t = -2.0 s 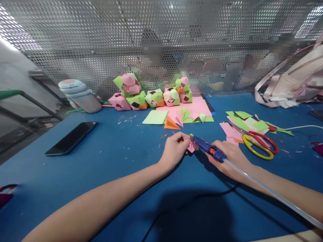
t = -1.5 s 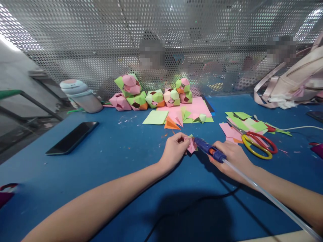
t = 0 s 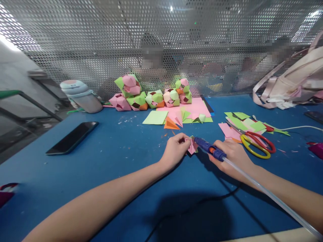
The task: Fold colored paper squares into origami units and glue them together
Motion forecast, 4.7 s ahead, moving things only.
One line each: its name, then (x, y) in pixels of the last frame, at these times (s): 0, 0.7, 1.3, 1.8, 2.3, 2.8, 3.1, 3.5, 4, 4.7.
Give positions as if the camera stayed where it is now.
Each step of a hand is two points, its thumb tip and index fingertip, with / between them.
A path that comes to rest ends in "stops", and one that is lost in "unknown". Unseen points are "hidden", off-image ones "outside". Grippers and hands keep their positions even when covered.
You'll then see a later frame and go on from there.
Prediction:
pink and green folded origami piece: (192, 145) (192, 145) (192, 145) (190, 142) (194, 148) (201, 156) (205, 162) (206, 163) (205, 163) (207, 165)
blue hot glue gun: (210, 150) (210, 150) (211, 150) (217, 137) (212, 131) stops
left hand: (190, 141)/(191, 144) (190, 141)/(191, 143) (191, 141)/(191, 143) (189, 138)/(188, 139) (192, 144)/(192, 146) (200, 151)/(199, 152) (203, 155)/(204, 157) (204, 157)/(204, 156) (202, 157)/(202, 157) (205, 158)/(206, 157)
right hand: (211, 154)/(216, 154) (212, 153)/(217, 153) (212, 153)/(217, 153) (212, 142)/(213, 141) (210, 137)/(214, 138) (208, 153)/(209, 150) (206, 156)/(209, 157) (207, 158)/(210, 157) (209, 158)/(206, 159) (209, 157)/(209, 162)

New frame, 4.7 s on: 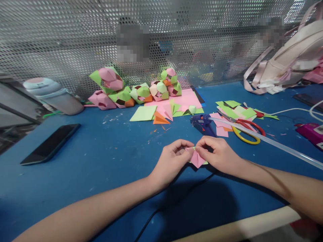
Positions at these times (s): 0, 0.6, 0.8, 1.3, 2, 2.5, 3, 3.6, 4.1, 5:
pink and green folded origami piece: (197, 157) (196, 158) (197, 158) (195, 155) (193, 155) (193, 153) (193, 154) (188, 144) (187, 140) (182, 137)
blue hot glue gun: (202, 123) (202, 123) (202, 123) (202, 123) (202, 123) (202, 123) (202, 123) (202, 123) (203, 122) (200, 138)
left hand: (194, 150)/(195, 149) (195, 150)/(194, 154) (195, 150)/(193, 153) (194, 147)/(193, 150) (194, 148)/(193, 149) (194, 147)/(194, 148) (196, 148)/(194, 150) (189, 138)/(188, 139) (188, 135)/(187, 136) (183, 132)/(183, 134)
right hand: (199, 149)/(199, 153) (198, 149)/(198, 154) (199, 147)/(196, 152) (197, 148)/(198, 153) (197, 149)/(199, 154) (195, 148)/(196, 151) (197, 147)/(196, 151) (209, 140)/(215, 147) (202, 129)/(201, 127) (200, 144)/(203, 144)

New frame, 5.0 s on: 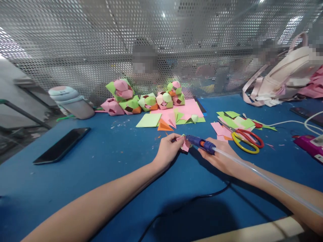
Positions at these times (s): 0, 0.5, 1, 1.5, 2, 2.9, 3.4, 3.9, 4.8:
pink and green folded origami piece: (185, 143) (185, 144) (185, 144) (185, 144) (186, 144) (186, 144) (185, 144) (189, 149) (197, 161)
blue hot glue gun: (201, 145) (201, 146) (201, 146) (201, 146) (202, 145) (202, 145) (205, 143) (205, 133) (205, 134)
left hand: (186, 139)/(185, 141) (185, 139)/(185, 141) (185, 140)/(185, 142) (186, 139)/(186, 142) (186, 139)/(186, 141) (185, 140)/(185, 141) (185, 139)/(185, 141) (190, 144)/(189, 146) (197, 154)/(197, 155)
right hand: (201, 150)/(204, 151) (201, 151)/(205, 151) (202, 150)/(206, 151) (201, 151)/(206, 152) (202, 150)/(206, 152) (202, 150)/(206, 152) (203, 148)/(206, 149) (203, 137)/(206, 139) (197, 154)/(198, 153)

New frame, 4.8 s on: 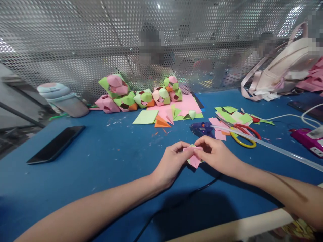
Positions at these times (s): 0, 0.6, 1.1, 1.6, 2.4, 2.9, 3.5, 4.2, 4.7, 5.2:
pink and green folded origami piece: (194, 156) (195, 155) (193, 155) (195, 157) (196, 160) (192, 151) (193, 157) (194, 157) (193, 153) (187, 145)
left hand: (195, 149)/(194, 150) (192, 148)/(191, 149) (192, 148)/(191, 149) (192, 149)/(193, 150) (194, 152)/(193, 153) (191, 148)/(187, 150) (193, 153)/(192, 152) (194, 150)/(193, 152) (193, 147)/(190, 148) (188, 139)/(186, 141)
right hand: (194, 150)/(195, 148) (196, 149)/(197, 151) (198, 150)/(196, 152) (198, 150)/(197, 154) (197, 150)/(197, 156) (196, 149)/(196, 152) (198, 150)/(197, 156) (197, 149)/(195, 152) (197, 147)/(195, 150) (199, 148)/(196, 143)

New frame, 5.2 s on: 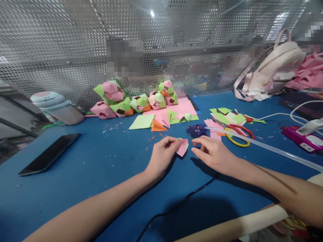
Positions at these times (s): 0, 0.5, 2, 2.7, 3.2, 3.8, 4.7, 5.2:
pink and green folded origami piece: (182, 147) (179, 143) (177, 145) (177, 145) (177, 145) (177, 145) (177, 142) (179, 146)
blue hot glue gun: (198, 131) (198, 131) (194, 145) (193, 145) (194, 144) (193, 144) (199, 129) (200, 130)
left hand: (183, 142)/(182, 143) (180, 138)/(178, 139) (178, 139)/(177, 141) (178, 140)/(178, 141) (178, 140)/(178, 141) (178, 140)/(178, 141) (178, 137)/(176, 140) (180, 140)/(179, 143)
right hand: (194, 150)/(191, 145) (205, 143)/(215, 142) (194, 150)/(199, 150) (194, 149)/(199, 150) (195, 148)/(200, 149) (195, 149)/(200, 149) (199, 133)/(204, 136) (206, 141)/(222, 147)

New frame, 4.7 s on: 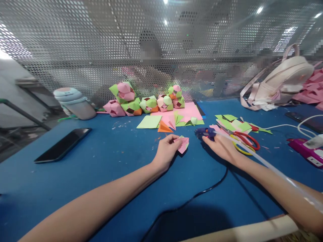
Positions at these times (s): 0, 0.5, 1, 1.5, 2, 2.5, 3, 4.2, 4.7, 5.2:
pink and green folded origami piece: (183, 145) (185, 148) (194, 159) (195, 157) (194, 159) (194, 161) (195, 163) (193, 155) (194, 160) (194, 159)
left hand: (185, 139)/(182, 142) (187, 142)/(185, 145) (196, 152)/(196, 154) (193, 151)/(193, 151) (191, 153)/(193, 154) (192, 152)/(194, 154) (195, 154)/(196, 157) (193, 150)/(188, 153) (195, 152)/(193, 156) (193, 150)/(195, 153)
right hand: (204, 137)/(209, 140) (211, 146)/(227, 153) (197, 151)/(198, 154) (198, 151)/(198, 153) (199, 153)/(196, 155) (198, 153)/(196, 155) (198, 153)/(198, 159) (198, 152)/(198, 157) (198, 153)/(199, 161) (199, 151)/(196, 154)

